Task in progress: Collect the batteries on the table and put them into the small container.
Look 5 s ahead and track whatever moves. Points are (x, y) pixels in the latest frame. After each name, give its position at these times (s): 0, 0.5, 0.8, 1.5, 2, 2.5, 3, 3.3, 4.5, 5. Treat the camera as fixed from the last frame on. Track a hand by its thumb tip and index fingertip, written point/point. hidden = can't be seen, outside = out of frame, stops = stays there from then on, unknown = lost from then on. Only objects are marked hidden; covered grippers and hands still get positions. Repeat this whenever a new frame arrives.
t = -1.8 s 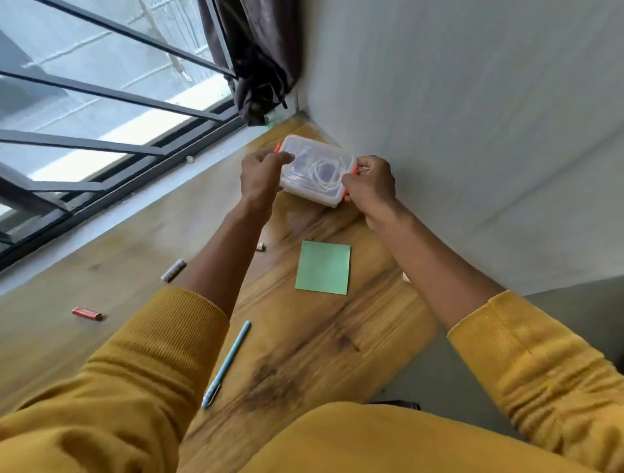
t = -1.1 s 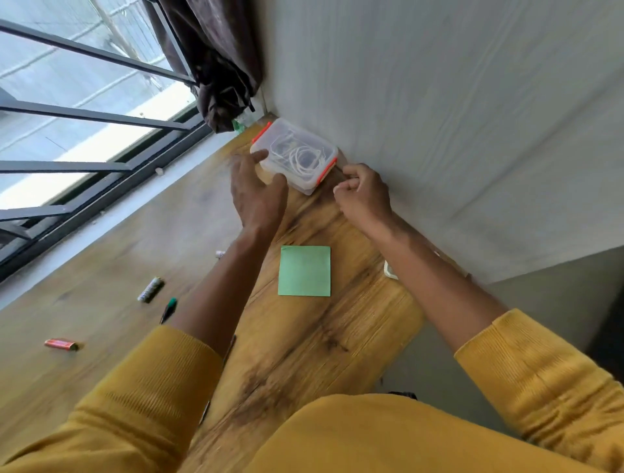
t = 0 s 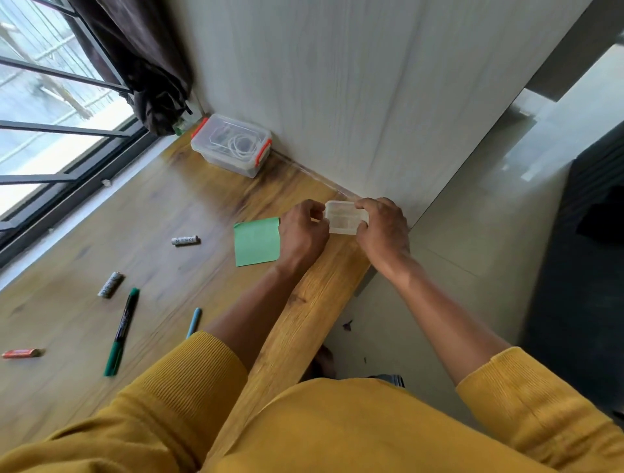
small clear container: (345, 217) (264, 232) (167, 294) (43, 423) (39, 429) stops
red battery: (20, 353) (20, 353) (20, 353) (20, 353) (20, 353) (16, 353) outside outside outside outside
left hand: (327, 218)/(324, 210) (239, 251)/(233, 232) (142, 321)/(131, 304) (3, 466)/(1, 453) outside outside outside outside outside outside
right hand: (365, 221)/(359, 200) (287, 232)/(279, 213) (199, 282)/(178, 271) (66, 407)/(43, 399) (35, 378)/(24, 371) (10, 357)/(15, 350) outside outside outside outside

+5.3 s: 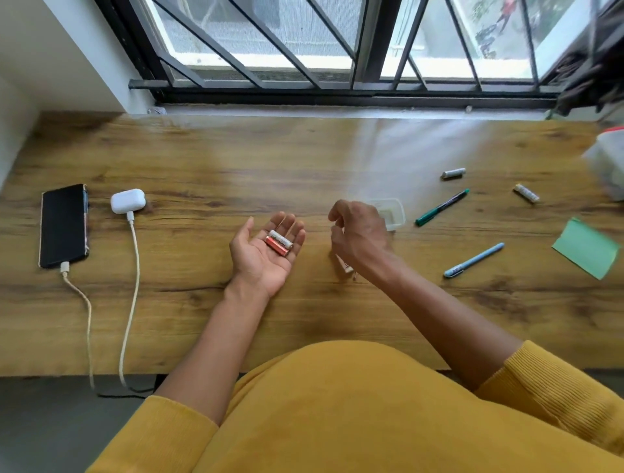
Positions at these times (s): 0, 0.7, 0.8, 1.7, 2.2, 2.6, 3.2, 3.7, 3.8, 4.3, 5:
red battery: (276, 246) (286, 244) (286, 245) (309, 243) (351, 221) (385, 213) (411, 216) (415, 208) (416, 205) (429, 214) (436, 217)
silver-white battery: (280, 239) (291, 238) (291, 238) (316, 236) (359, 216) (395, 207) (422, 210) (430, 209) (431, 209) (438, 209) (446, 212)
silver-white battery: hidden hidden hidden (318, 225) (366, 211) (402, 203) (426, 207) (434, 206) (435, 206) (442, 206) (450, 210)
silver-white battery: (453, 174) (453, 174) (453, 174) (453, 174) (453, 174) (453, 174) (452, 172) (433, 198) (434, 199) (419, 220) (426, 222)
silver-white battery: (527, 193) (527, 193) (527, 193) (527, 193) (527, 193) (527, 193) (527, 193) (527, 193) (527, 193) (520, 191) (511, 189)
left hand: (258, 220)/(286, 220) (272, 214)/(300, 217) (272, 214)/(300, 217) (291, 210)/(323, 215) (338, 187)/(365, 194) (375, 178)/(401, 185) (401, 181)/(424, 190) (410, 181)/(435, 191) (412, 180)/(436, 191) (422, 184)/(441, 190) (433, 186)/(448, 194)
right hand: (343, 225)/(332, 216) (349, 238)/(343, 231) (349, 238)/(344, 230) (320, 211)/(325, 210) (432, 190)/(428, 179) (470, 181)/(465, 166) (466, 174)/(463, 168) (435, 193)/(438, 191) (435, 195)/(439, 193) (510, 181)/(502, 176) (521, 194)/(516, 182)

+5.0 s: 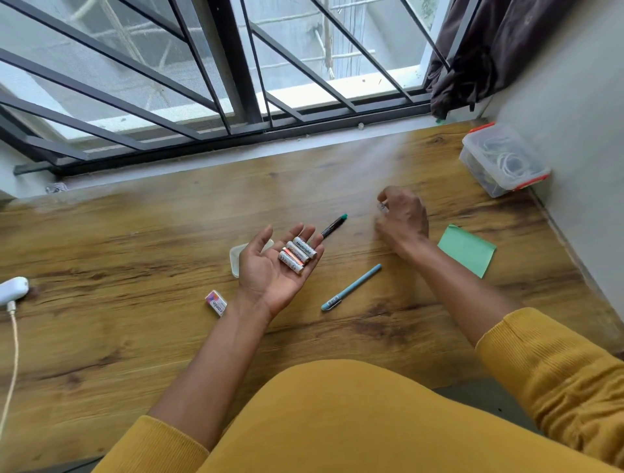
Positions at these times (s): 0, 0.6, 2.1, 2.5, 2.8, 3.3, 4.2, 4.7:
red battery: (293, 257) hidden hidden (268, 243) (277, 251) (281, 257) stops
silver-white battery: (304, 248) hidden (267, 251) (269, 249) (279, 248) hidden hidden hidden
silver-white battery: (291, 261) hidden hidden hidden (256, 255) hidden hidden hidden
silver-white battery: (383, 207) (277, 261) hidden hidden (261, 255) (264, 255) (269, 262) (269, 262)
left hand: (279, 229)/(305, 230) (262, 240)/(291, 244) (250, 258)/(263, 244) (250, 262)/(262, 241) (252, 248)/(263, 240) (244, 227)/(248, 233) (231, 261)/(229, 247) (242, 260)/(234, 253)
right hand: (387, 213)/(382, 201) (273, 268)/(270, 253) (255, 264)/(250, 237) (255, 265)/(255, 238) (258, 263)/(255, 235) (259, 263)/(254, 239) (243, 273)/(256, 271) (249, 274)/(249, 257)

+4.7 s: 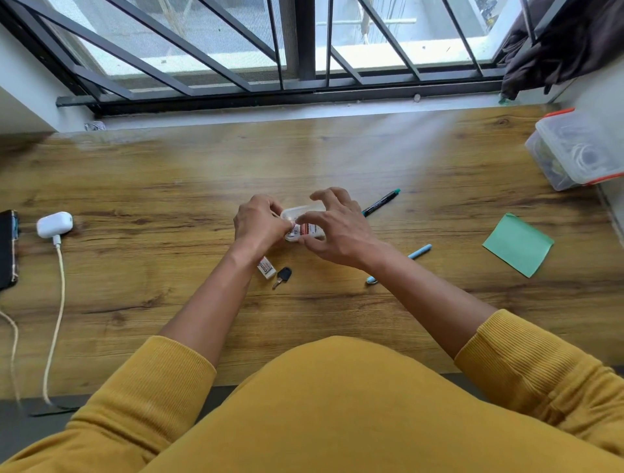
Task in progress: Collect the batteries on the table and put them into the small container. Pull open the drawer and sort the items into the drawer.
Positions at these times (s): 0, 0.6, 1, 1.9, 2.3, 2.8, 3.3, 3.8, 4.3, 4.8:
small clear container: (302, 221) (304, 222) (307, 224) (379, 261) (416, 315) (438, 341) (433, 336) stops
wooden drawer: hidden hidden hidden hidden hidden (438, 390) (438, 390) (438, 390) (444, 381) (454, 402)
left hand: (291, 223)/(283, 215) (293, 221)/(283, 217) (286, 220)/(283, 218) (350, 260)/(349, 258) (389, 310)/(385, 302) (412, 356)/(409, 336) (407, 420)/(418, 407) (369, 378)/(396, 369) (362, 372)/(394, 350) (371, 404)/(403, 386)
right hand: (299, 238)/(298, 221) (311, 241)/(305, 221) (329, 221)/(328, 203) (401, 247)/(398, 241) (441, 300)/(438, 294) (476, 340)/(470, 329) (484, 393)/(467, 395) (487, 372)/(462, 367) (491, 359)/(452, 345) (496, 393)/(459, 382)

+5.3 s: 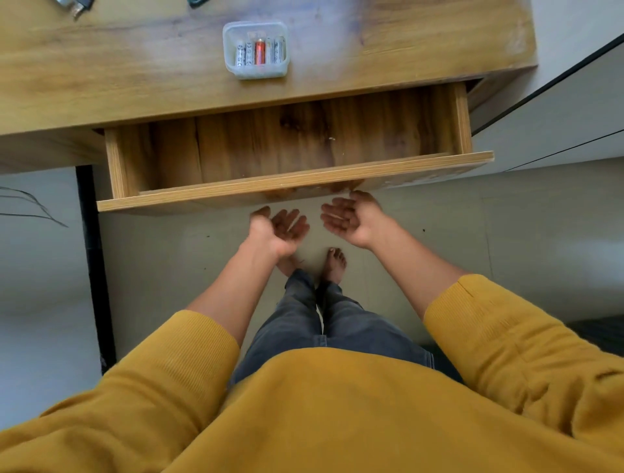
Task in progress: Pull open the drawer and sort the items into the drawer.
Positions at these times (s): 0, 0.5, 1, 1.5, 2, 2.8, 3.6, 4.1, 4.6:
wooden drawer: (293, 148) (293, 148) (293, 154) (295, 172) (301, 196) (303, 208) (304, 223) (305, 233) (305, 233)
left hand: (274, 207)/(294, 207) (272, 157)/(277, 157) (280, 173)/(274, 194) (293, 215)/(285, 212) (302, 249)/(289, 264) (299, 272)/(289, 288) (304, 299)/(293, 318) (279, 195)/(285, 207) (215, 56)/(213, 49)
right hand: (348, 195)/(330, 203) (304, 151)/(297, 157) (304, 173)/(315, 188) (303, 203)/(314, 216) (313, 235)/(325, 254) (313, 269)/(326, 280) (318, 296)/(334, 308) (310, 198)/(320, 213) (303, 61)/(305, 46)

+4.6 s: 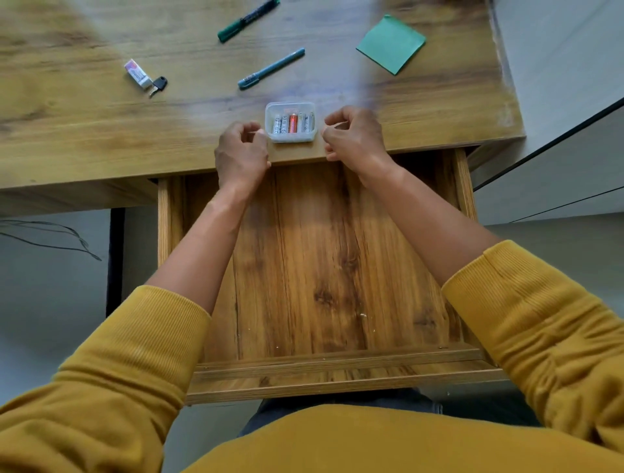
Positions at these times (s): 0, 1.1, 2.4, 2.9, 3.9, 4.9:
small clear container: (291, 122) (291, 122) (291, 122) (291, 122) (292, 122) (304, 207)
left hand: (258, 126)/(256, 121) (313, 328)/(317, 327) (299, 370)/(307, 367) (272, 207)/(279, 202) (264, 122)/(265, 111) (283, 213)/(280, 204)
right hand: (328, 131)/(330, 119) (333, 323)/(333, 322) (339, 358)/(342, 359) (333, 220)/(329, 219) (323, 133)/(320, 110) (334, 213)/(328, 197)

